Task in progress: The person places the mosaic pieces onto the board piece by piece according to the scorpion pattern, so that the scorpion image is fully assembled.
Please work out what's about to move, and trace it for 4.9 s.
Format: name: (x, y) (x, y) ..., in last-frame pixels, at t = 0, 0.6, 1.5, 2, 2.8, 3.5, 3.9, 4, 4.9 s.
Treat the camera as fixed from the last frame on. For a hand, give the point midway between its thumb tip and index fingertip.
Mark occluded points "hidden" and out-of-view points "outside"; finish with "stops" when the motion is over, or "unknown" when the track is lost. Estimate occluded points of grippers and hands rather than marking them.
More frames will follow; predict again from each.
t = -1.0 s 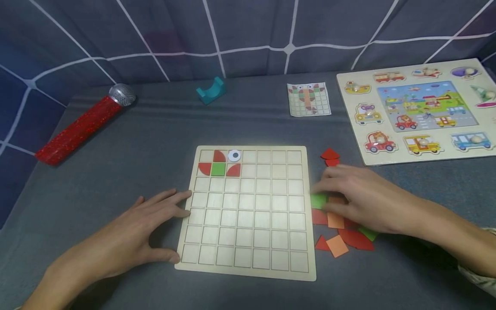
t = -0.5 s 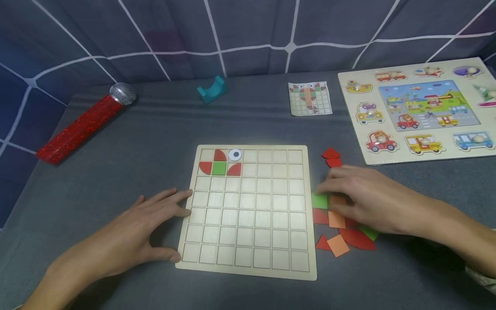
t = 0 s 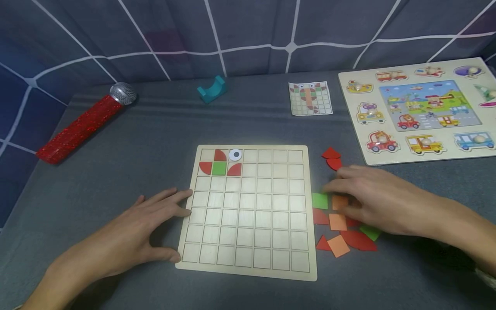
orange square tile: (339, 202) (330, 192) (250, 169) stops
right hand: (329, 209) (324, 199) (244, 168) (245, 170) (250, 173) (294, 168) (323, 174) (331, 176) (332, 175)

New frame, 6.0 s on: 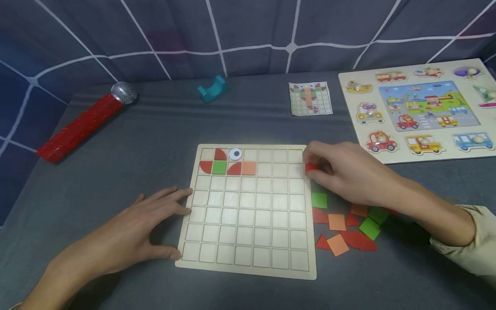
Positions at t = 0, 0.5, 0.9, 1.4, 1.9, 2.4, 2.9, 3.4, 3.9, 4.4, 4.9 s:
red quarter-circle tile: (312, 168) (272, 168) (264, 164) (260, 169) stops
right hand: (306, 173) (272, 171) (261, 169) (259, 170) (259, 174) (263, 174) (264, 170) (259, 170) (260, 168) (287, 172) (338, 175)

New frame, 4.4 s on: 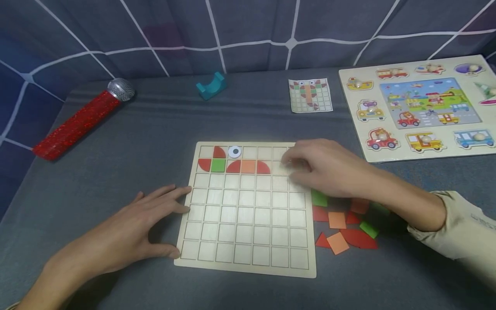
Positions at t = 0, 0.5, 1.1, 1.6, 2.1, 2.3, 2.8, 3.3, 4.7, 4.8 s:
round white eye piece: (365, 174) (365, 174) (363, 178) (350, 176) (304, 162) (278, 156) (266, 152) stops
right hand: (286, 171) (338, 174) (359, 181) (346, 182) (301, 168) (278, 159) (261, 154) (261, 152) (303, 175) (309, 181)

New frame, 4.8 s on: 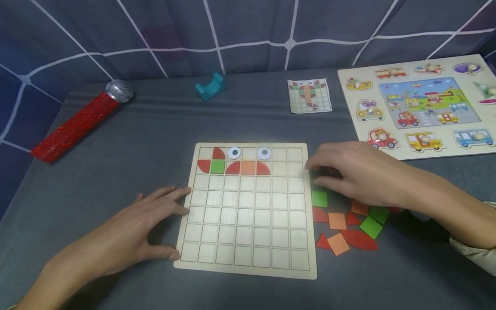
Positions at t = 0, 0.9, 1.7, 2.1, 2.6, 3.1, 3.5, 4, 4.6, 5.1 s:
green square tile: (378, 214) (378, 214) (380, 211) (379, 209) (377, 206) (354, 186) (307, 173) (280, 167) stops
right hand: (309, 181) (358, 210) (374, 211) (374, 215) (370, 212) (352, 194) (305, 178) (278, 170) stops

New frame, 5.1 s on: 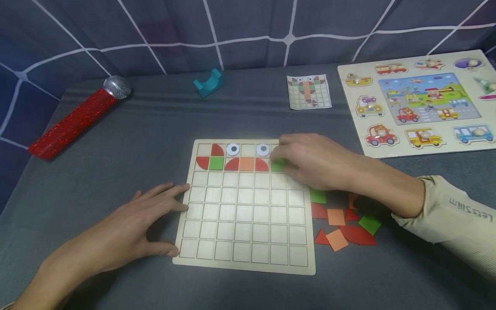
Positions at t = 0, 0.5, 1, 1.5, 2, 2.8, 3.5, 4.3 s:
red quarter-circle tile: (330, 148) (330, 148) (330, 148) (331, 149) (329, 149) (288, 145) (280, 151) (278, 152)
right hand: (276, 168) (295, 158) (322, 157) (327, 151) (324, 153) (285, 149) (278, 152) (278, 154)

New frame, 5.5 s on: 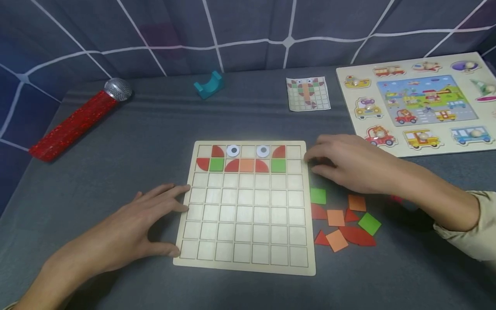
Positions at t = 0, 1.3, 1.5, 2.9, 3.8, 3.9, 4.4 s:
red quarter-circle tile: (397, 200) (395, 208) (392, 207) (297, 168) (293, 165) stops
right hand: (307, 170) (385, 205) (390, 211) (293, 172) (289, 168) stops

